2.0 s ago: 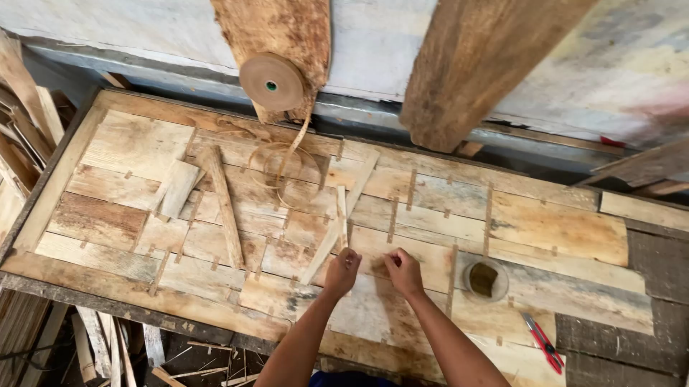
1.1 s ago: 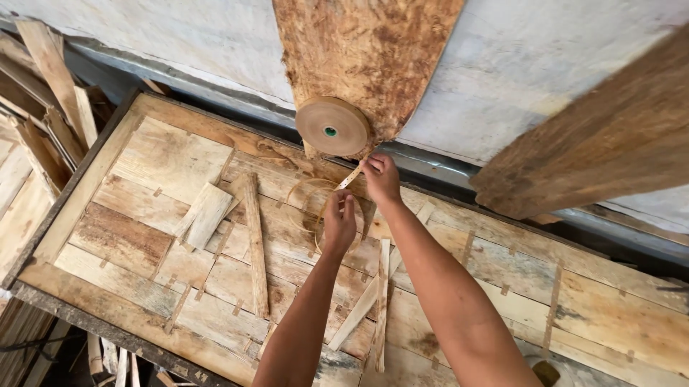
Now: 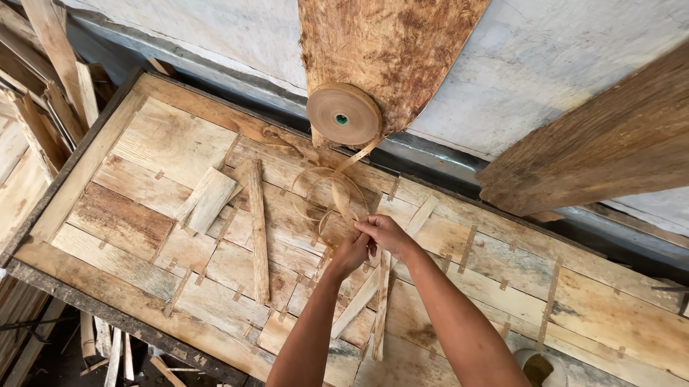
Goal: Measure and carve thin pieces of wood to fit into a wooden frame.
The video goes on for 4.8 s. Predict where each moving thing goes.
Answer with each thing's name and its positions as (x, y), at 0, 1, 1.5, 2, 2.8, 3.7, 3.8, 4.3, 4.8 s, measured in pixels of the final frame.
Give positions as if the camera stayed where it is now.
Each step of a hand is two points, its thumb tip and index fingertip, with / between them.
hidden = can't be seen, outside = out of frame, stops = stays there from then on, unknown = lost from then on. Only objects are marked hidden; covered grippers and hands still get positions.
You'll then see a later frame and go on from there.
long brown paper tape strip: (344, 204) (366, 207) (361, 212) (373, 263) (404, 287) (450, 295) (456, 297) (536, 337) (574, 343)
plastic cup with sponge: (538, 369) (538, 369) (538, 369) (538, 369) (535, 368) outside outside outside outside
left hand: (367, 228)/(375, 242) (362, 244)/(361, 244) (386, 269)/(381, 263) (449, 341)/(449, 333) (515, 370)/(512, 368) outside outside outside outside
right hand: (357, 224)/(356, 234) (359, 224)/(361, 229) (384, 246)/(381, 239) (479, 339)/(473, 330) (550, 386)/(554, 373) outside outside outside outside

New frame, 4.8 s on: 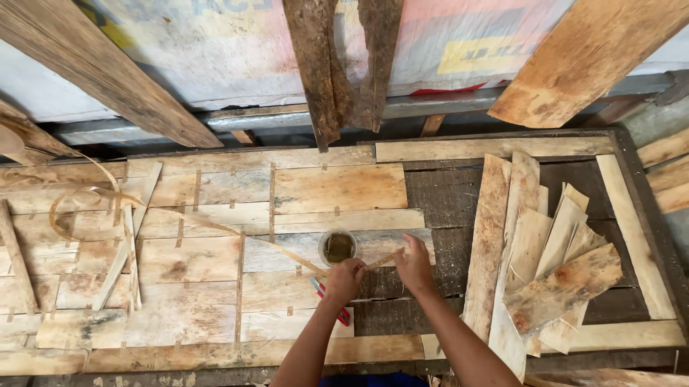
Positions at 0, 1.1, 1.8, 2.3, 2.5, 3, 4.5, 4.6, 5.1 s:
long brown paper tape strip: (215, 227) (187, 228) (179, 229) stops
short piece of brown tape: hidden hidden (353, 243) (344, 246) (341, 247) (346, 240) (338, 207) (350, 200) (370, 171)
left hand: (366, 267)/(365, 268) (338, 258)/(340, 255) (308, 245)/(296, 224) (338, 255)/(337, 259) (334, 254)/(334, 254) (333, 250)/(328, 246) (342, 223)/(344, 230) (353, 213)/(355, 219) (375, 175)/(373, 179)
right hand: (398, 247)/(405, 234) (344, 255)/(347, 261) (351, 244)/(349, 240) (349, 235)/(354, 231) (346, 242)/(361, 225) (337, 248)/(355, 239) (367, 214)/(372, 220) (379, 205)/(383, 208) (417, 166)/(430, 154)

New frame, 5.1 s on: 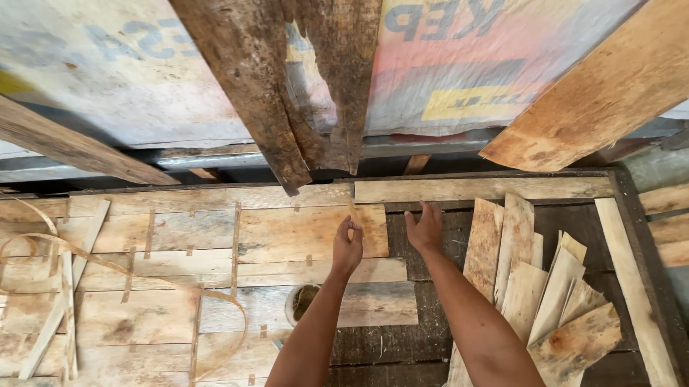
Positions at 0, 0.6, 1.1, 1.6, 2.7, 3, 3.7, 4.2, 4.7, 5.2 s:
short piece of brown tape: (353, 221) (368, 203) (373, 202) (375, 206) (345, 207) (348, 205) (356, 201) stops
left hand: (359, 227)/(357, 229) (371, 221)/(368, 220) (370, 223)/(368, 223) (371, 227)/(367, 224) (349, 221)/(348, 224) (351, 221)/(343, 207) (358, 220)/(356, 221) stops
right hand: (407, 214)/(422, 201) (403, 210)/(421, 192) (402, 218)/(419, 194) (417, 211)/(445, 198) (364, 220)/(370, 197) (364, 222)/(370, 200) (365, 198)/(370, 197) (357, 193)/(366, 198) stops

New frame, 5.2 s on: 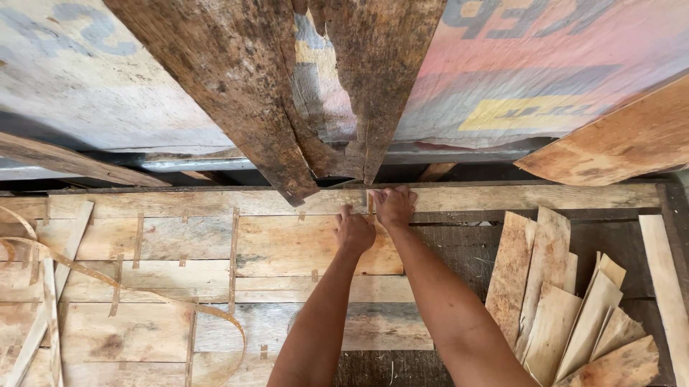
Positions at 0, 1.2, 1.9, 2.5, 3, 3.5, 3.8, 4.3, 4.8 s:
left hand: (370, 227)/(364, 225) (371, 219)/(363, 220) (368, 222)/(364, 221) (369, 221)/(364, 220) (367, 224)/(361, 225) (365, 230)/(354, 203) stops
right hand: (370, 192)/(379, 197) (367, 195)/(379, 201) (369, 193)/(379, 200) (368, 193)/(378, 201) (366, 192)/(379, 200) (366, 193)/(378, 200) (367, 189)/(377, 197) (362, 194)/(380, 203) (363, 208)/(382, 200)

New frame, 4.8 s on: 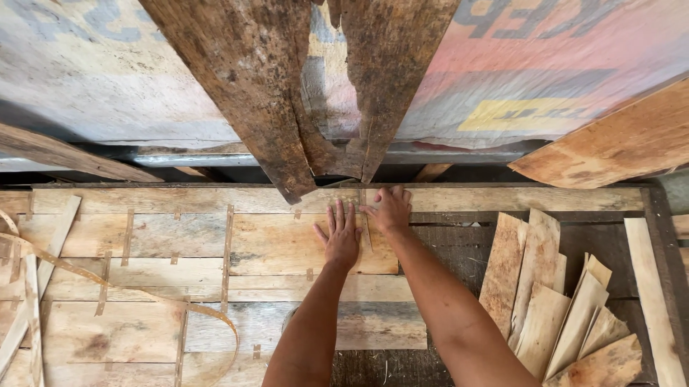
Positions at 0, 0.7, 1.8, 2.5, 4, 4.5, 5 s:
plastic cup with sponge: (291, 320) (291, 320) (291, 320) (291, 320) (291, 320) (295, 337) (277, 313)
left hand: (360, 227)/(350, 203) (372, 237)/(354, 230) (367, 238)/(363, 243) (382, 249)/(378, 248) (314, 288)/(315, 283) (256, 325)/(260, 322) (229, 356)/(229, 345)
right hand: (360, 209)/(378, 201) (359, 219)/(377, 200) (360, 222)/(378, 202) (361, 216)/(380, 204) (381, 254)/(384, 242) (320, 319)/(325, 303) (310, 318)/(313, 301)

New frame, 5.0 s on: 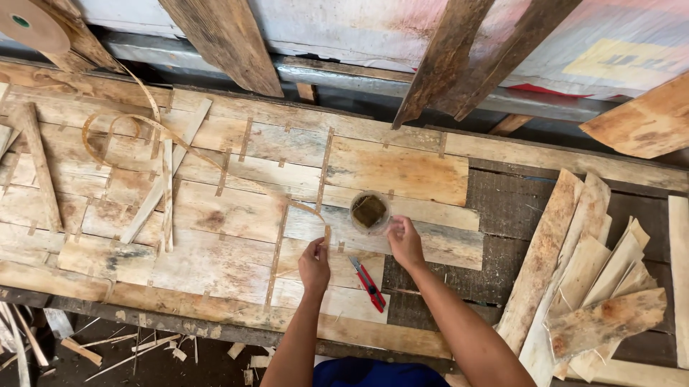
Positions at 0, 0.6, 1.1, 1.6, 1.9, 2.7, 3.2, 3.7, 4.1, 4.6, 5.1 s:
red utility knife: (368, 284) (375, 280) (402, 270) (402, 267) (398, 269) (373, 256) stops
left hand: (324, 245)/(323, 239) (354, 268)/(358, 260) (365, 277)/(371, 259) (372, 278)/(367, 251) (371, 280)/(368, 252) (367, 283)/(368, 256) stops
right hand: (390, 229)/(393, 218) (376, 290)/(379, 279) (403, 278)/(406, 268) (402, 278)/(405, 265) (403, 283)/(399, 259) (381, 265)/(372, 247) (376, 266)/(367, 248) (377, 265)/(367, 247) (379, 263)/(367, 246) (382, 264)/(368, 246) (388, 264)/(372, 246)

